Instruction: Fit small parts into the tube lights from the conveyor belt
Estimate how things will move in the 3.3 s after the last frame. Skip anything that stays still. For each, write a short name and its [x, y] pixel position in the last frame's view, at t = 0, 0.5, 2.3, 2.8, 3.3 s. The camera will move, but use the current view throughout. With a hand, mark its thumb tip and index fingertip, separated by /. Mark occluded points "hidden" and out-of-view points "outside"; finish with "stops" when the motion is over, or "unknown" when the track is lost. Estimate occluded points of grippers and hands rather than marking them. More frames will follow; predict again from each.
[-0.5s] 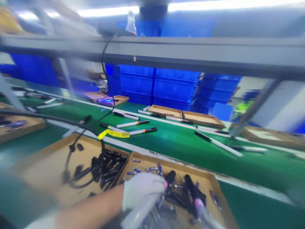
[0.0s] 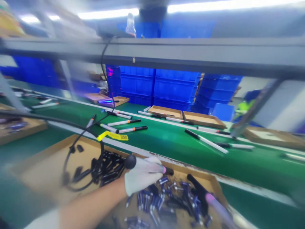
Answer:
pink-collared tube light: [149, 166] [214, 172] [120, 136] stops
pink-collared tube light: hidden [257, 202] [133, 129] stops
left hand: [163, 173]/[163, 172] [194, 179]/[202, 169] [158, 190]/[161, 186] [154, 194]/[155, 188] [106, 157]/[108, 156]

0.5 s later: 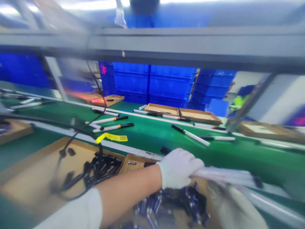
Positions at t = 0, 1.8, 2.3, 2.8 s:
pink-collared tube light: [212, 173] [114, 138] stops
pink-collared tube light: [255, 200] [127, 129] stops
left hand: [192, 179]/[199, 168] [155, 192]/[158, 187] [151, 196]/[152, 190] [99, 161]/[101, 160]

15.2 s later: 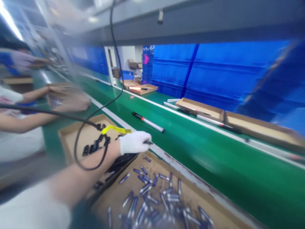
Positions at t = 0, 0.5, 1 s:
left hand: [150, 147]/[151, 146] outside [170, 222]/[173, 210]

